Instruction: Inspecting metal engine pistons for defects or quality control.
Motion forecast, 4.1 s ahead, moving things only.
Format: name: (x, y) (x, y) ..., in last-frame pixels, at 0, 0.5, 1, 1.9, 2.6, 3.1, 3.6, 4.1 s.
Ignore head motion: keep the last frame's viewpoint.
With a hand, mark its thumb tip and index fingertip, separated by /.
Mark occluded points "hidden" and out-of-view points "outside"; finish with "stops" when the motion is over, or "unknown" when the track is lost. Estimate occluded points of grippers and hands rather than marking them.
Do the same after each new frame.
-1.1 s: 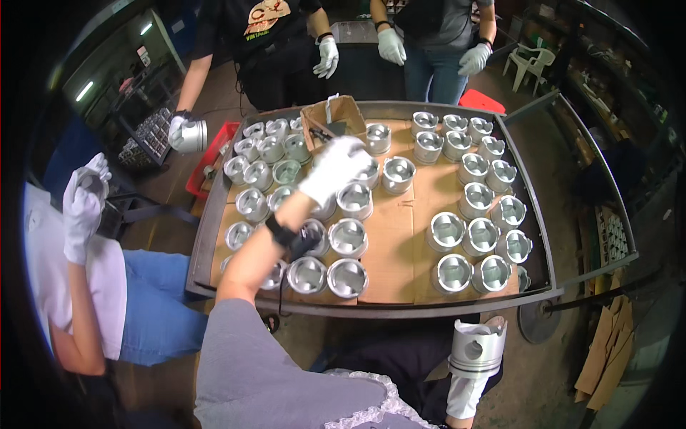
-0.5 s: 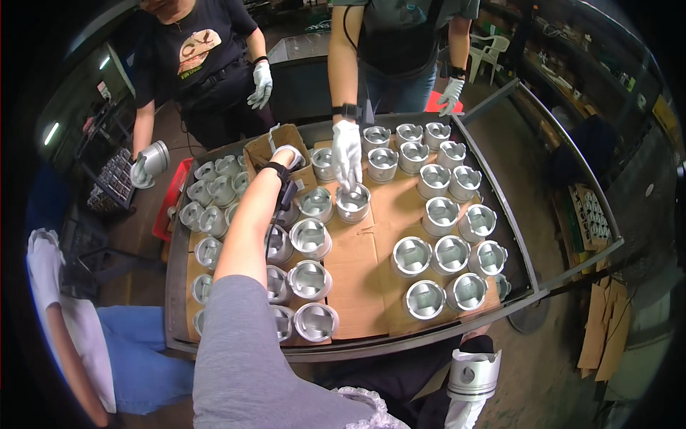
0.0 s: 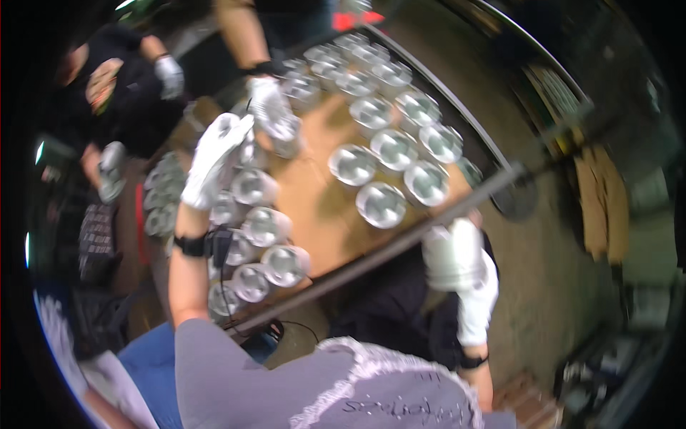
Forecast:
silver metal piston: (452, 255) (465, 269) (466, 270) (467, 279) (474, 296) (481, 300) (480, 304) (462, 287)
left hand: (247, 125)/(241, 133) (440, 300)/(463, 292) (433, 301)/(460, 294) (212, 149)/(203, 139) (475, 325)/(472, 245) (471, 312)/(485, 263) (473, 322)/(488, 270) (458, 328)/(465, 300)
right hand: (460, 269)/(469, 247) (470, 292)/(489, 275) (468, 293)/(487, 275) (484, 284)/(471, 257) (488, 287)/(476, 265) (441, 304)/(473, 274) (468, 297)/(470, 274) (491, 275)/(465, 258)

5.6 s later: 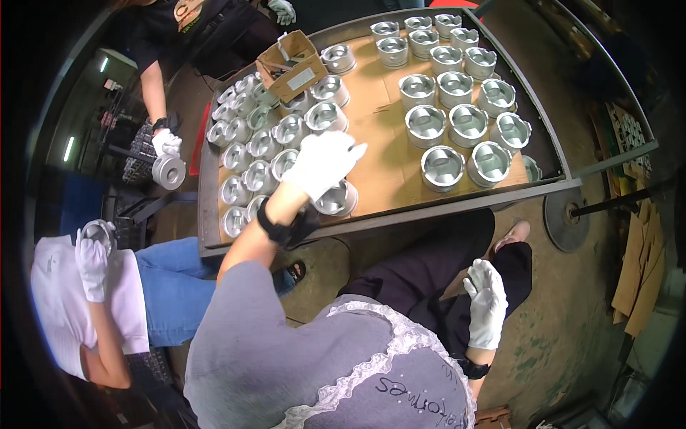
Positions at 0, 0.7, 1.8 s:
silver metal piston: (336, 198) (351, 197) (509, 241)
left hand: (359, 157)/(350, 154) (358, 186)/(349, 181) (513, 235)/(498, 235)
right hand: (499, 282)/(488, 263) (491, 282)/(480, 265) (523, 275)/(491, 245)

